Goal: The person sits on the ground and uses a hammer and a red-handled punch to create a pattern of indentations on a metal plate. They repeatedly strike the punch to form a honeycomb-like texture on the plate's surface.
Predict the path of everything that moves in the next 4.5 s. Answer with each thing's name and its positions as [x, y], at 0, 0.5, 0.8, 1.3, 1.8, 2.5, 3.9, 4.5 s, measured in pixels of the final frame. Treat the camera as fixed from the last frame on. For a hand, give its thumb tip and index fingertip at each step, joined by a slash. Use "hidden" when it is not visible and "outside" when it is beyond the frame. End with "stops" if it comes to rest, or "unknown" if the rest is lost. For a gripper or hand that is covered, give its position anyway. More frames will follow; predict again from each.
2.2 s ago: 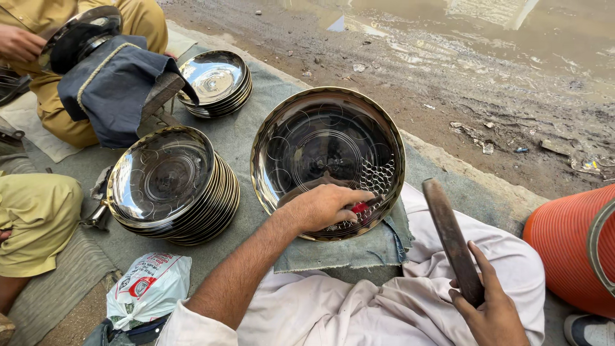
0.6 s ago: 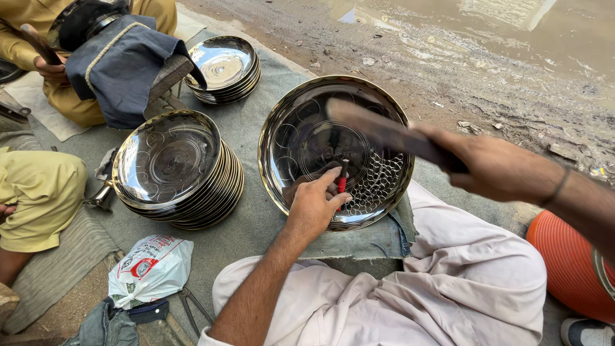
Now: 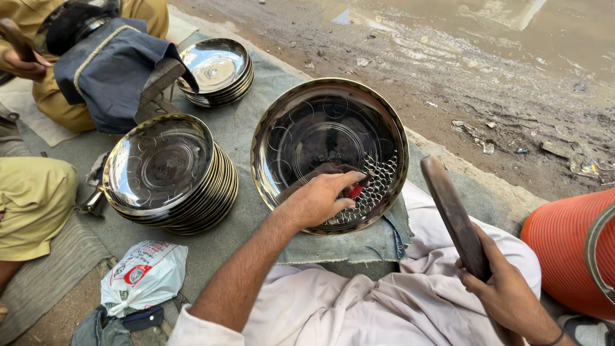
dark wooden hammer stick: [463, 238] [467, 246] [442, 229] [415, 169] [382, 127] [459, 184] [423, 122] [396, 128]
red-handled punch: [356, 190] [362, 200] [353, 195] [332, 183] [317, 185] [344, 180] [312, 186] [307, 186]
left hand: [356, 204]/[364, 173] [353, 212]/[371, 193] [350, 207]/[364, 182] [337, 195]/[327, 169] [331, 193]/[315, 177] [347, 192]/[349, 162] [323, 193]/[309, 179] [321, 188]/[306, 183]
right hand: [457, 276]/[469, 226] [443, 278]/[472, 231] [438, 263]/[447, 208] [433, 181]/[395, 131] [402, 143]/[360, 107] [465, 224]/[457, 165] [405, 127]/[354, 122] [378, 137]/[336, 110]

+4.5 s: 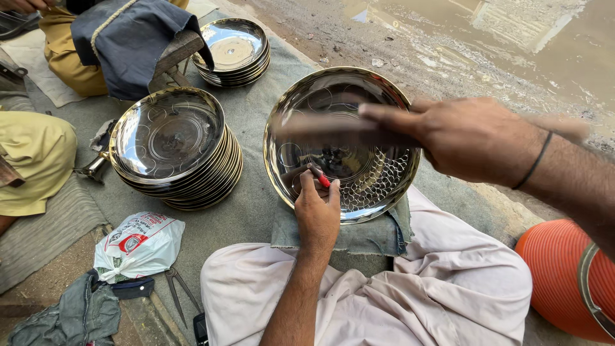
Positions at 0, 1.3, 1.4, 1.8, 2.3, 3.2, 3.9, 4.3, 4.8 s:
dark wooden hammer stick: [428, 130] [450, 232] [469, 217] [427, 136] [430, 130] [435, 123] [412, 130] [416, 148] [447, 224]
red-handled punch: [322, 179] [366, 185] [364, 180] [336, 166] [317, 179] [315, 177] [294, 164] [306, 164] [363, 169]
left hand: [336, 182]/[321, 176] [362, 194]/[384, 173] [362, 191]/[379, 167] [345, 174]/[334, 148] [329, 179]/[311, 172] [329, 176]/[314, 175] [307, 168]/[296, 155] [318, 174]/[305, 148] [362, 181]/[378, 150]
right hand: [407, 136]/[368, 104] [451, 262]/[471, 215] [454, 250]/[473, 203] [449, 169]/[427, 118] [402, 141]/[353, 124] [387, 138]/[342, 119] [407, 170]/[426, 111] [398, 178]/[427, 133] [428, 244]/[445, 212]

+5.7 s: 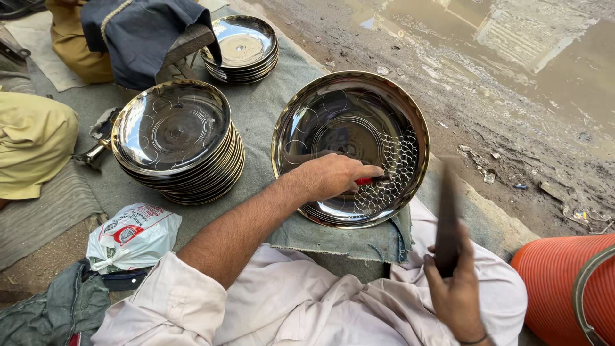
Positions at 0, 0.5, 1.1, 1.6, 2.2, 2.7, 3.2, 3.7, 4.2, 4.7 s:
dark wooden hammer stick: [447, 240] [450, 243] [462, 222] [419, 136] [453, 180] [455, 260] [493, 256] [470, 192] [423, 143] [455, 166]
red-handled punch: [365, 180] [370, 159] [380, 173] [344, 165] [377, 176] [385, 189] [382, 186] [367, 172] [339, 173] [368, 172]
left hand: [358, 193]/[382, 173] [371, 177]/[383, 146] [376, 184]/[397, 160] [353, 174]/[339, 151] [375, 187]/[392, 156] [377, 194]/[409, 187] [374, 202]/[401, 182] [369, 184]/[373, 155] [352, 177]/[338, 164] [371, 184]/[375, 150]
right hand: [425, 265]/[449, 223] [430, 266]/[461, 229] [447, 249]/[474, 206] [439, 164]/[404, 106] [469, 206]/[453, 150] [433, 286]/[457, 247] [458, 270]/[484, 255] [458, 224]/[468, 168] [461, 166]/[416, 130] [475, 188]/[454, 142]

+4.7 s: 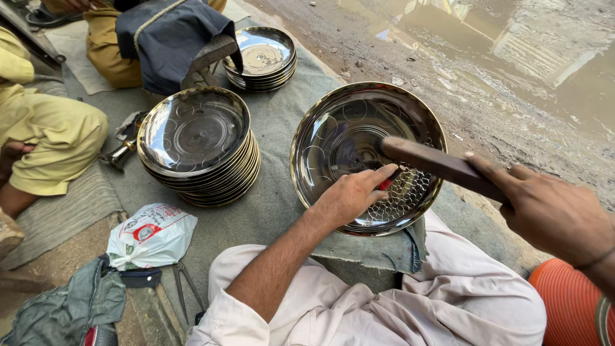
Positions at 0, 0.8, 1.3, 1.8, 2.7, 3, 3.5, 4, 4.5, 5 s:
dark wooden hammer stick: [476, 180] [476, 286] [481, 201] [480, 163] [527, 195] [505, 190] [485, 303] [473, 195] [458, 169] [482, 199]
red-handled punch: [385, 184] [399, 209] [379, 188] [360, 193] [386, 187] [398, 189] [413, 218] [380, 190] [369, 189] [384, 188]
left hand: [388, 196]/[393, 162] [389, 217]/[417, 205] [384, 202]/[385, 173] [372, 202]/[356, 185] [392, 199]/[388, 170] [401, 199]/[402, 169] [400, 224]/[428, 213] [382, 201]/[380, 171] [377, 201]/[370, 174] [387, 203]/[387, 169]
right hand: [498, 203]/[474, 155] [464, 313]/[490, 268] [480, 230]/[481, 169] [464, 172]/[416, 152] [512, 200]/[474, 156] [507, 232]/[498, 163] [465, 326]/[496, 281] [486, 224]/[471, 166] [484, 190]/[441, 149] [498, 235]/[480, 169]

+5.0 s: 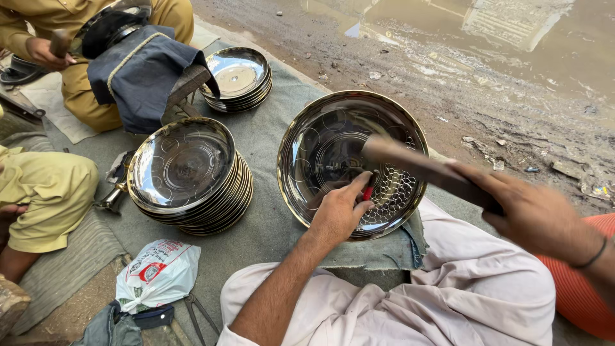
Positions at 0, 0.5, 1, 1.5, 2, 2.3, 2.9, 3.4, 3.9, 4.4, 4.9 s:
dark wooden hammer stick: [461, 187] [455, 280] [468, 227] [415, 158] [449, 184] [484, 230] [458, 279] [425, 165] [448, 172] [476, 274] [419, 168]
red-handled punch: [368, 191] [386, 217] [376, 201] [341, 197] [365, 200] [374, 205] [379, 224] [344, 199] [362, 202] [380, 224] [315, 193]
left hand: [373, 205]/[368, 172] [378, 231]/[406, 212] [372, 217]/[385, 188] [353, 208]/[337, 184] [366, 214]/[370, 179] [374, 220]/[389, 188] [370, 238]/[393, 217] [352, 216]/[342, 185] [365, 215]/[363, 181] [371, 238]/[390, 215] [327, 204]/[317, 181]
right hand: [481, 220]/[454, 159] [459, 319]/[471, 273] [469, 261]/[474, 203] [441, 180]/[400, 136] [482, 210]/[450, 166] [468, 264]/[490, 220] [466, 316]/[472, 265] [445, 202]/[422, 157] [457, 192]/[430, 150] [451, 298]/[481, 255] [414, 198]/[432, 160]

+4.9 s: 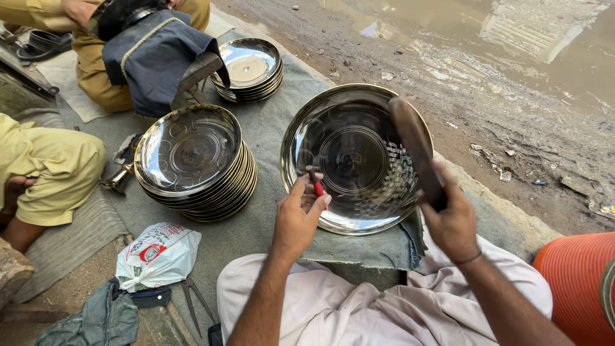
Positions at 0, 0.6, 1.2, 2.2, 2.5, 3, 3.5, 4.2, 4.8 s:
dark wooden hammer stick: [425, 168] [442, 190] [436, 183] [426, 180] [442, 153] [480, 222] [481, 246] [435, 154] [443, 168]
red-handled punch: [317, 186] [355, 188] [356, 191] [335, 192] [334, 193] [372, 201] [353, 189] [331, 197] [354, 192]
left hand: [328, 198]/[320, 175] [358, 200]/[355, 169] [357, 206]/[358, 178] [345, 202]/[329, 179] [344, 202]/[328, 180] [371, 215]/[380, 185] [358, 209]/[352, 177] [343, 205]/[323, 185] [358, 209]/[352, 177]
right hand: [417, 197]/[439, 161] [460, 213]/[437, 156] [439, 219]/[437, 183] [451, 207]/[425, 156] [436, 159]/[398, 144] [471, 253]/[487, 200] [471, 284]/[496, 239] [409, 157]/[372, 136] [459, 198]/[435, 150]

